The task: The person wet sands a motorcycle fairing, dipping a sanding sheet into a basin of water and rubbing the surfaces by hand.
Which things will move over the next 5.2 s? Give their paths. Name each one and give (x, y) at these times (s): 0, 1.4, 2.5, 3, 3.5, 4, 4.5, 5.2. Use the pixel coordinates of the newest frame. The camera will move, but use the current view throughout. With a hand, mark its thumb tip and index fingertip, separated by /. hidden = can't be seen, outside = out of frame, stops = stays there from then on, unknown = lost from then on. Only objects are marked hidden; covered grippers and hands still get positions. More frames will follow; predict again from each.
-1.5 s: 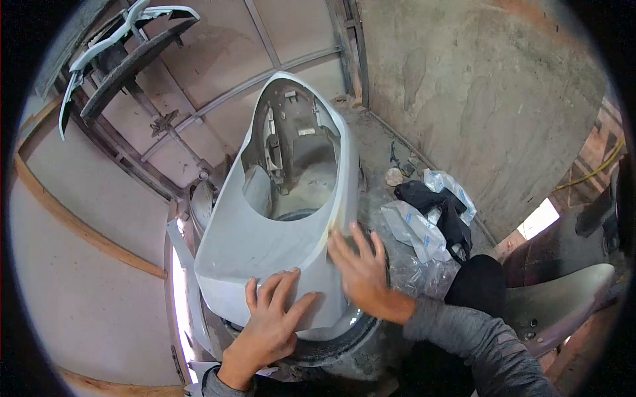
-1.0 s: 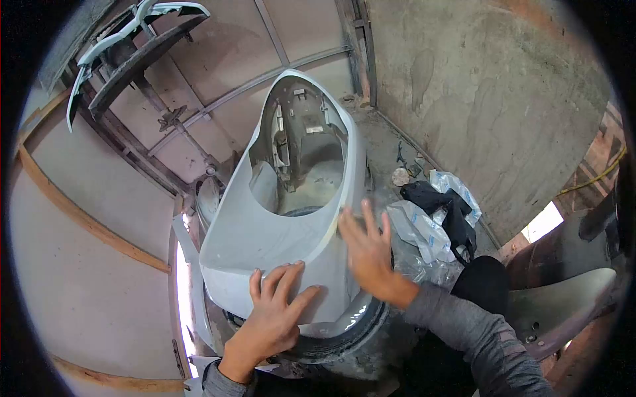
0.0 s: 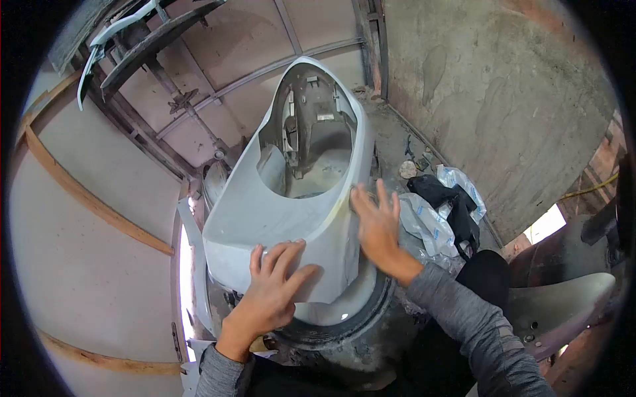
light gray motorcycle fairing: (291, 203) (260, 220) (276, 211) (288, 201) stops
dark gray sanding sheet: (360, 197) (317, 215) (333, 225) (334, 219) (342, 206) (348, 200) (350, 210) hidden
left hand: (288, 306)/(315, 269) (264, 300)/(285, 273) (271, 310)/(295, 274) (272, 307)/(301, 267) (274, 309)/(299, 272) stops
right hand: (363, 218)/(352, 196) (322, 212)/(313, 201) (342, 244)/(327, 228) (343, 242)/(328, 226) (348, 234)/(334, 217) (348, 230)/(339, 212) (358, 219)/(345, 196) (352, 242)/(328, 222)

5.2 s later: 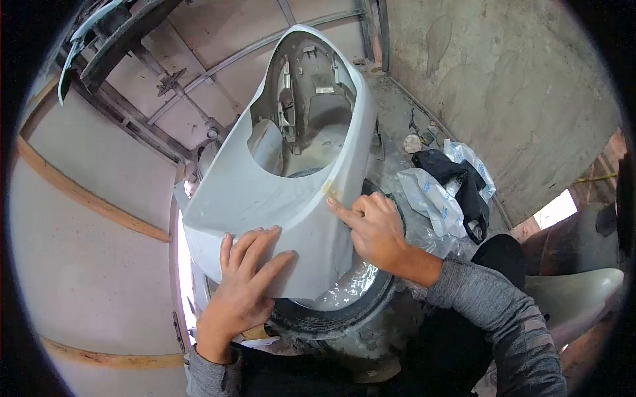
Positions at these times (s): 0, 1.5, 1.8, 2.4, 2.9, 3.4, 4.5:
light gray motorcycle fairing: (281, 183) (269, 184) (269, 184) (268, 186) (263, 188) (260, 191) (256, 192)
dark gray sanding sheet: hidden (344, 201) (344, 193) (356, 164) (349, 168) (344, 170) (343, 191)
right hand: (356, 223)/(328, 201) (350, 233)/(332, 225) (356, 219)/(336, 210) (360, 200)/(344, 184) (354, 214)/(337, 198) (352, 195)/(338, 176) (351, 212)/(338, 194)

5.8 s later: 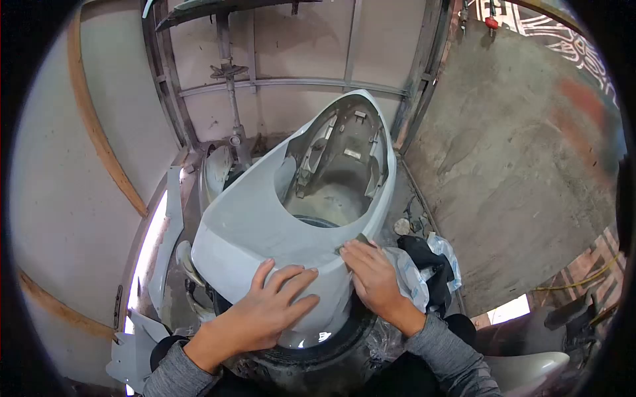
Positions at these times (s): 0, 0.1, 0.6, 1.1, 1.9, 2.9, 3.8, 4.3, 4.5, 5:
light gray motorcycle fairing: (299, 228) (300, 229) (302, 231) (294, 243) (278, 262) (281, 263) (296, 242) (305, 258) (305, 253) (318, 249)
dark gray sanding sheet: (360, 242) (374, 226) (360, 240) (348, 260) (307, 292) (324, 283) (344, 254) (324, 306) (327, 291) (333, 288)
left hand: (278, 324)/(315, 300) (279, 326)/(317, 303) (278, 329)/(316, 309) (281, 338)/(314, 315) (277, 339)/(288, 318) (218, 278)/(210, 277) (231, 256)/(239, 251) (257, 296)/(248, 303) (255, 303)/(260, 296) (261, 282)/(263, 277)
right hand: (360, 260)/(353, 244) (369, 248)/(360, 234) (362, 263)/(350, 247) (348, 281)/(339, 273) (304, 313)/(302, 304) (326, 317)/(310, 297) (346, 256)/(346, 250) (309, 337)/(309, 308) (300, 322)/(318, 303) (318, 332)/(317, 297)

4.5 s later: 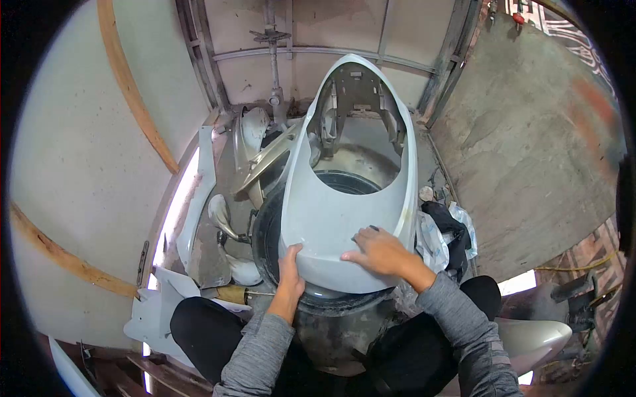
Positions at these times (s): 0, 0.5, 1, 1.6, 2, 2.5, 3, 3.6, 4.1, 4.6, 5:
light gray motorcycle fairing: (350, 198) (365, 192) (373, 183) (389, 160) (390, 191) (392, 187) (389, 185) (392, 192) stops
dark gray sanding sheet: (370, 231) (379, 224) hidden hidden hidden hidden (411, 235) (386, 220) (337, 267) (326, 263) (317, 259)
left hand: (298, 245)/(300, 240) (309, 221)/(307, 220) (325, 191)/(322, 193) (337, 149)/(340, 153) (366, 214)/(334, 233) (351, 226)/(343, 229) (358, 234)/(354, 239) (354, 214)/(321, 224) (329, 227)/(315, 221) (309, 266)/(305, 265) (303, 237)/(308, 241)
right hand: (346, 258)/(359, 244) (364, 265)/(364, 232) (385, 243)/(381, 207) (409, 217)/(412, 154) (404, 262)/(399, 233) (384, 253)/(390, 231) (415, 243)/(412, 233) (391, 225)/(388, 222) (338, 271)/(337, 265) (330, 278)/(329, 278) (323, 255)/(318, 249)

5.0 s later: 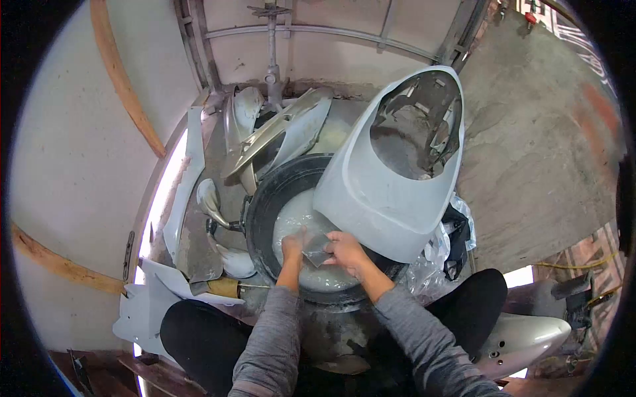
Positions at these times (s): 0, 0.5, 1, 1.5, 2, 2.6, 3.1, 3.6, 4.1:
dark gray sanding sheet: (318, 250) (376, 230) (393, 194) (378, 185) (403, 178) (407, 181) (376, 186) (395, 175) (360, 177)
left hand: (301, 226)/(306, 230) (376, 210)/(350, 208) (373, 205)/(334, 220) (370, 191)/(354, 209) (369, 193)/(350, 212) (367, 193)/(352, 211) (362, 196)/(346, 216) (363, 197)/(340, 217) (368, 198)/(338, 215)
right hand: (324, 246)/(319, 239) (385, 231)/(384, 212) (383, 207)/(382, 195) (369, 204)/(368, 188) (384, 184)/(396, 178) (394, 186)/(401, 181) (375, 200)/(364, 189) (383, 182)/(390, 173) (361, 192)/(354, 176)

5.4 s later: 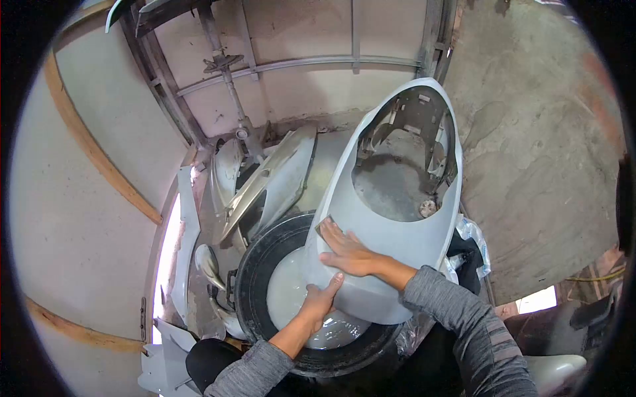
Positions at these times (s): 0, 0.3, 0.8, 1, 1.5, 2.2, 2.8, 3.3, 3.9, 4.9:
dark gray sanding sheet: (327, 228) (334, 225) (367, 213) (326, 240) (375, 217) (377, 221) (346, 244) (372, 226) (388, 223) hidden
right hand: (319, 258)/(323, 226) (329, 247)/(338, 217) (348, 230)/(365, 207) (326, 263)/(327, 233) (361, 230)/(374, 211) (364, 234)/(374, 215) (343, 273)/(343, 242) (355, 245)/(366, 224) (369, 239)/(382, 218) unknown

